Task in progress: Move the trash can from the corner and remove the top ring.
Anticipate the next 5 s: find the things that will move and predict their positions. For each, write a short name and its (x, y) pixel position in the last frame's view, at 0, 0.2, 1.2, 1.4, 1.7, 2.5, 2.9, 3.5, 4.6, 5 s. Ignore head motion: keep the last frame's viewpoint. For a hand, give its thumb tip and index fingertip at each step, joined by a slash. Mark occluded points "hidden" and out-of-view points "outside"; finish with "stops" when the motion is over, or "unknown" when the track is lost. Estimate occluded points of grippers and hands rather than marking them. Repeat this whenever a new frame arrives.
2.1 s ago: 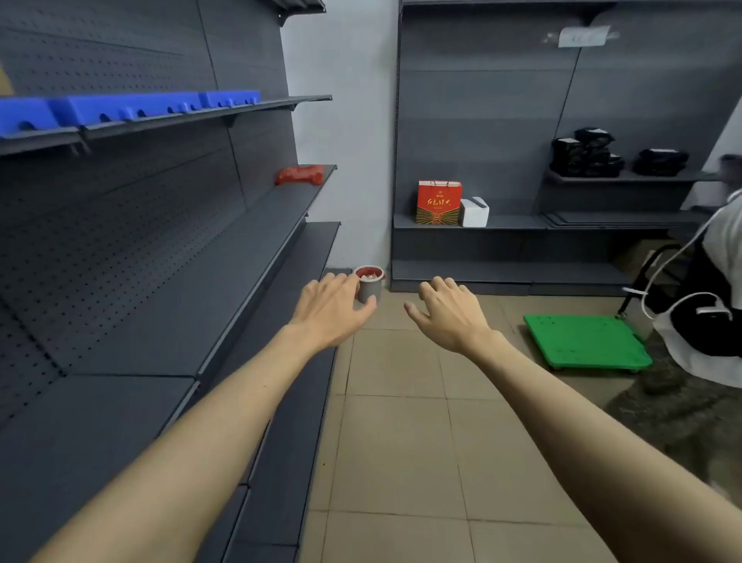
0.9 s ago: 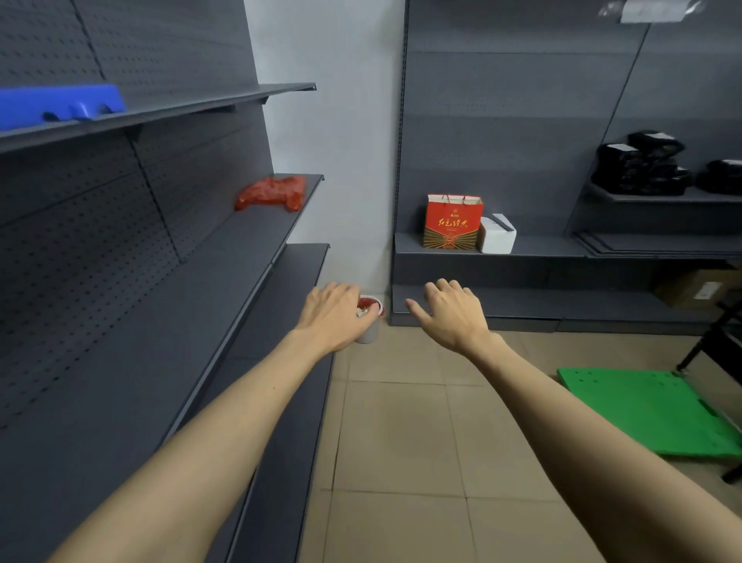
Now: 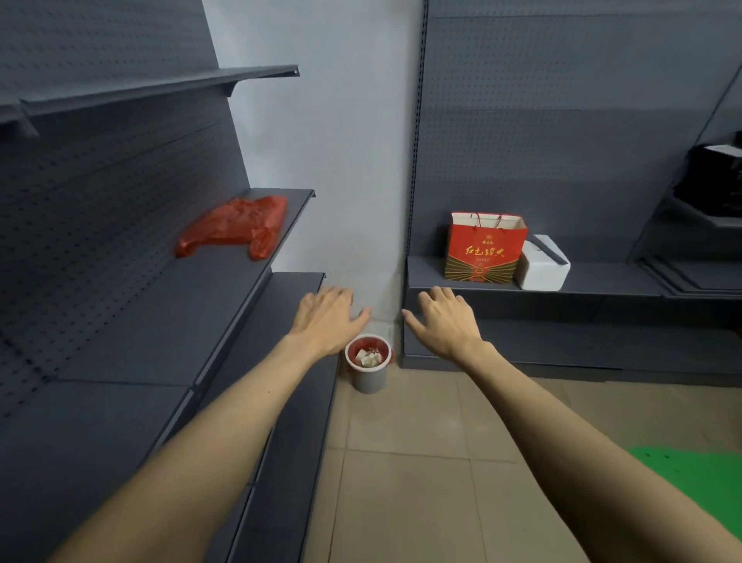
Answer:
white plastic ring: (369, 352) (369, 352) (369, 352) (369, 352) (369, 352) (369, 353) (369, 352) (370, 347) (436, 367) (429, 395)
left hand: (366, 306)/(345, 305) (358, 281)/(342, 285) (358, 230)/(350, 236) (361, 244)/(354, 249) (364, 270)/(358, 273) (350, 349)/(347, 346) (350, 348)/(348, 347) (352, 343)/(349, 341) (420, 354)/(419, 352) (414, 379)/(416, 375)
right hand: (405, 308)/(425, 308) (399, 282)/(416, 283) (379, 234)/(388, 238) (383, 244)/(391, 247) (382, 268)/(389, 269) (384, 344)/(387, 345) (386, 342)/(389, 343) (388, 338)/(389, 338) (460, 372)/(462, 374) (452, 401)/(453, 402)

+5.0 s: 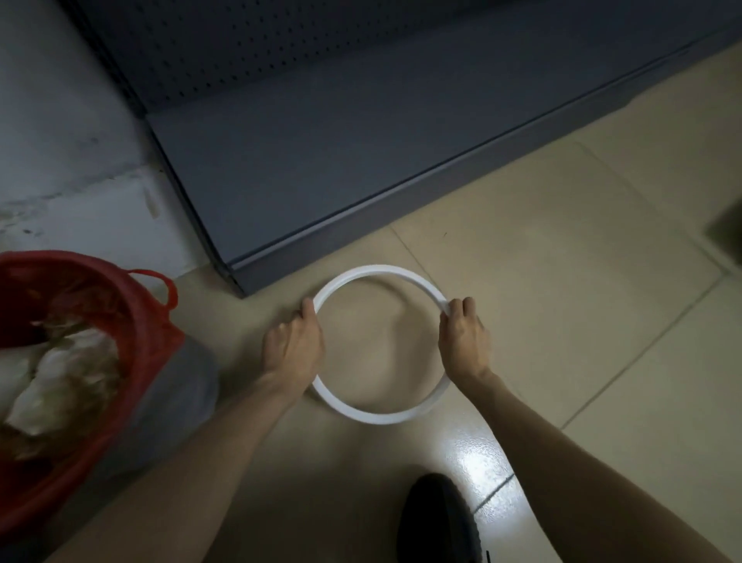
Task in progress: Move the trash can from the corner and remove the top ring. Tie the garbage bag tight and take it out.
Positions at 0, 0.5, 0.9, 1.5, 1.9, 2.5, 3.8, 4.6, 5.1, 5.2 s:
white plastic ring: (380, 344) (370, 352) (358, 350) stops
filled red garbage bag: (64, 383) (64, 383) (64, 383) (64, 383) (64, 383) (64, 383) (35, 383) outside outside outside
left hand: (308, 320)/(304, 302) (309, 336)/(300, 325) (343, 272)/(329, 273) outside outside outside outside outside outside outside
right hand: (447, 320)/(452, 321) (428, 327)/(433, 321) (414, 257)/(430, 268) (173, 156)/(226, 169) (36, 250)/(115, 229) (128, 268)/(148, 273) (105, 261)/(122, 282) outside/(6, 220) outside outside

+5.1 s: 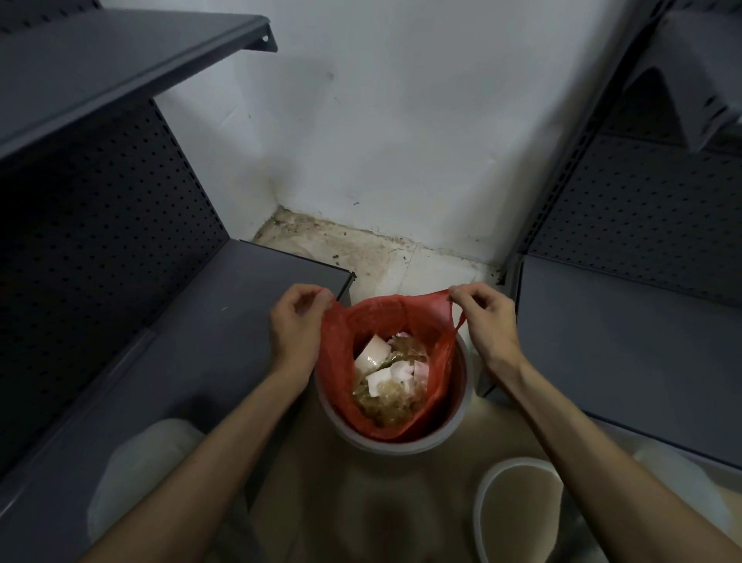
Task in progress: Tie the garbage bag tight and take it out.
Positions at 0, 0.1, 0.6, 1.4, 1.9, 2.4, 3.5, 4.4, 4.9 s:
filled red garbage bag: (388, 368) (389, 367) (394, 371) (398, 374) (398, 377) (396, 379) stops
left hand: (327, 294)/(329, 295) (335, 282)/(336, 283) (405, 291)/(414, 283) (398, 325)/(406, 321) (396, 327)/(407, 327) (404, 328)/(415, 337) (383, 350)/(389, 344) (386, 342)/(384, 342) (339, 340)/(332, 342)
right hand: (452, 289)/(448, 301) (447, 286)/(442, 298) (404, 305)/(399, 291) (420, 294)/(410, 324) (409, 306)/(394, 318) (418, 316)/(398, 332) (406, 357)/(398, 348) (415, 344)/(403, 352) (461, 349)/(462, 368)

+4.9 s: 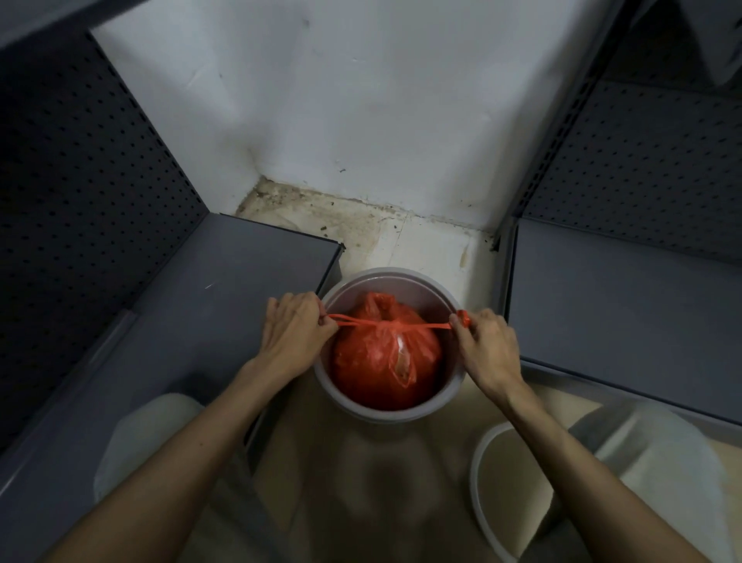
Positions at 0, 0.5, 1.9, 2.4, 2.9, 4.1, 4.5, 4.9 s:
left hand: (329, 313)/(322, 316) (319, 319)/(312, 325) (385, 299)/(393, 292) (387, 321)/(392, 319) (378, 303)/(391, 329) (368, 310)/(356, 314) (339, 325)/(328, 322) (359, 321)/(370, 297)
right hand: (456, 317)/(458, 336) (469, 312)/(474, 341) (399, 294)/(394, 320) (396, 328)/(393, 333) (396, 323)/(388, 318) (415, 303)/(414, 314) (437, 318)/(446, 330) (410, 313)/(418, 314)

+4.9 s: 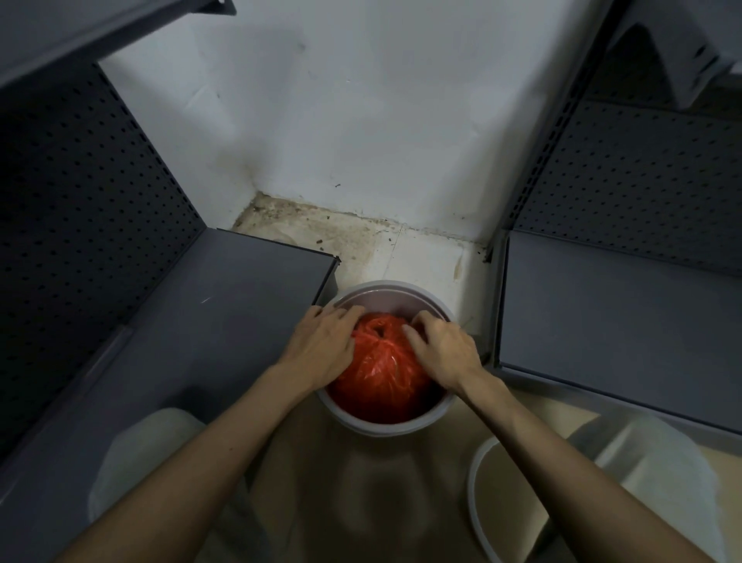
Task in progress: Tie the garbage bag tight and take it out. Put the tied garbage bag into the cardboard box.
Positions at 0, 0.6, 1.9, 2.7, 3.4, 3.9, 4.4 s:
filled red garbage bag: (381, 369) (385, 372) (391, 340) hidden hidden hidden hidden
left hand: (354, 333)/(364, 310) (385, 356)/(386, 332) (391, 268)/(384, 269) unknown
right hand: (403, 325)/(412, 326) (393, 347)/(391, 329) (399, 265)/(399, 267) unknown

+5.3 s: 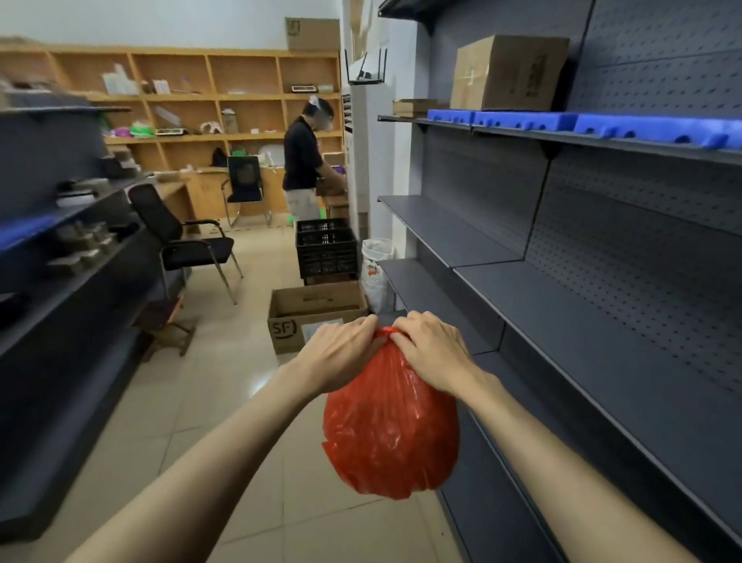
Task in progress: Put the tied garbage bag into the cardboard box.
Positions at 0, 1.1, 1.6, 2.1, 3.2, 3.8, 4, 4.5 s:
filled red garbage bag: (391, 420) (310, 258) (311, 228) (311, 211) (305, 257) (306, 256) (306, 256) hidden
left hand: (388, 334)/(368, 337) (309, 236)/(301, 240) (308, 215)/(302, 218) (306, 204)/(301, 206) (306, 259)/(304, 261) (308, 263)/(305, 265) (309, 235)/(307, 239) (315, 167)/(311, 172)
right hand: (393, 329)/(395, 334) (313, 237)/(316, 242) (310, 215)/(312, 220) (308, 204)/(309, 209) (309, 259)/(309, 262) (312, 263)/(313, 266) (312, 236)/(314, 241) (320, 169)/(325, 174)

